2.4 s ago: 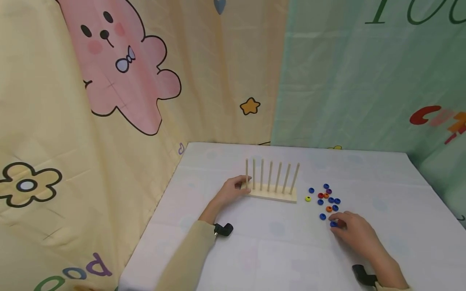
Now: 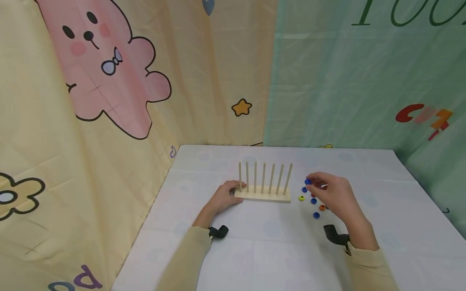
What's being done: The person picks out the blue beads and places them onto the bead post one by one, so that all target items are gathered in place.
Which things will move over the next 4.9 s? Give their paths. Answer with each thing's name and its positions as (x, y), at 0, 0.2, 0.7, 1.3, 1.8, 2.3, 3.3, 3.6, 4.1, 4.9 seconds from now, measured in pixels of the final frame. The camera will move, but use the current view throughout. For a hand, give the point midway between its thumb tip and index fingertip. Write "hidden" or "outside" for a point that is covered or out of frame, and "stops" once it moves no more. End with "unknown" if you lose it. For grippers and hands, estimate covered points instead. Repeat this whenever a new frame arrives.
blue bead: (308, 182) (306, 178) (299, 168) (293, 164) (291, 164) (290, 165) (289, 171) (288, 174) (287, 179) (286, 182)
right hand: (306, 185) (304, 181) (296, 170) (290, 165) (289, 166) (288, 168) (287, 174) (286, 178) (285, 182) (284, 186)

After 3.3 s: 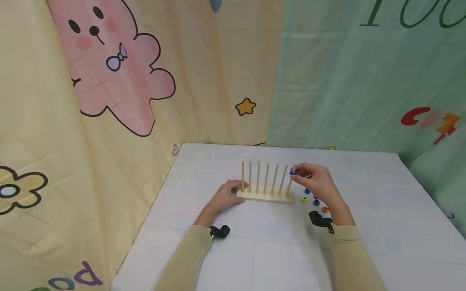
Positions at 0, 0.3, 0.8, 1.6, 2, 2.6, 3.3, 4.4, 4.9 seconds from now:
blue bead: (293, 172) (292, 175) (290, 180) (290, 183) (288, 186) (288, 190) (287, 193) stops
right hand: (290, 175) (290, 178) (288, 183) (287, 187) (286, 190) (285, 193) (284, 196) (291, 191) (302, 191)

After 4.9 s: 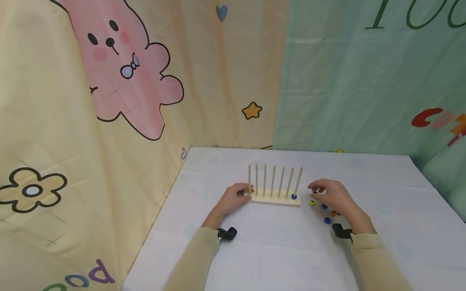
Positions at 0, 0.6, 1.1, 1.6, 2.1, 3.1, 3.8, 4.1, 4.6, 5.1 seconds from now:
blue bead: (324, 205) (324, 205) (324, 205) (322, 206) (322, 207) (323, 203) (326, 198) (325, 194) (323, 187) (321, 182)
right hand: (310, 193) (321, 203) (322, 207) (320, 209) (321, 210) (321, 206) (324, 200) (323, 197) (322, 191) (319, 185)

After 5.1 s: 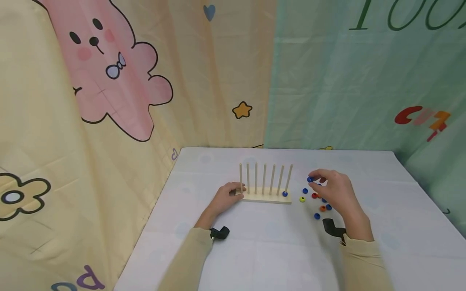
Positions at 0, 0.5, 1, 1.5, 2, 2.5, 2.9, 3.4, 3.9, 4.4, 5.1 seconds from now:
blue bead: (310, 179) (306, 172) (300, 166) (294, 163) (292, 163) (291, 165) (291, 166) (290, 168) (290, 170) (289, 173) (289, 177)
right hand: (309, 182) (304, 175) (298, 169) (293, 165) (290, 165) (289, 167) (289, 168) (288, 170) (288, 172) (288, 175) (287, 180)

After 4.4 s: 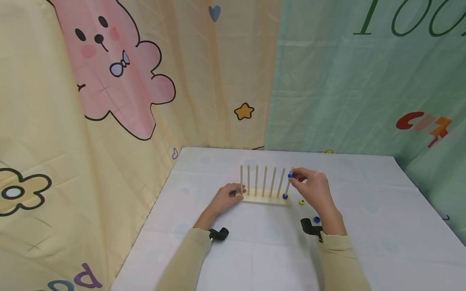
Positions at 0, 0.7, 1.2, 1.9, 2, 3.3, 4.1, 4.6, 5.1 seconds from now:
blue bead: (291, 175) (290, 179) (288, 183) (287, 186) (287, 187) (286, 193) stops
right hand: (289, 177) (288, 182) (288, 185) (287, 187) (287, 188) (286, 194) (285, 196) (285, 196) (290, 192)

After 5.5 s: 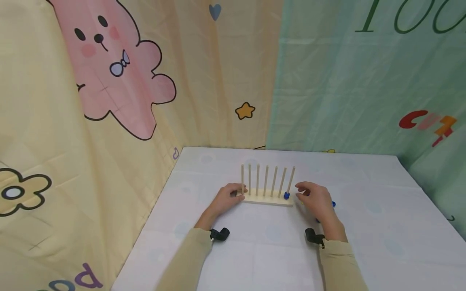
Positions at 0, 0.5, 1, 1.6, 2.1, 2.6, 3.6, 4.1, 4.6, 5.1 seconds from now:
blue bead: hidden hidden hidden hidden (320, 189) (320, 188) (319, 178) (318, 174) (316, 170) (311, 166)
right hand: (296, 191) (304, 187) (314, 184) (318, 187) (318, 191) (318, 190) (317, 179) (316, 175) (314, 171) (308, 167)

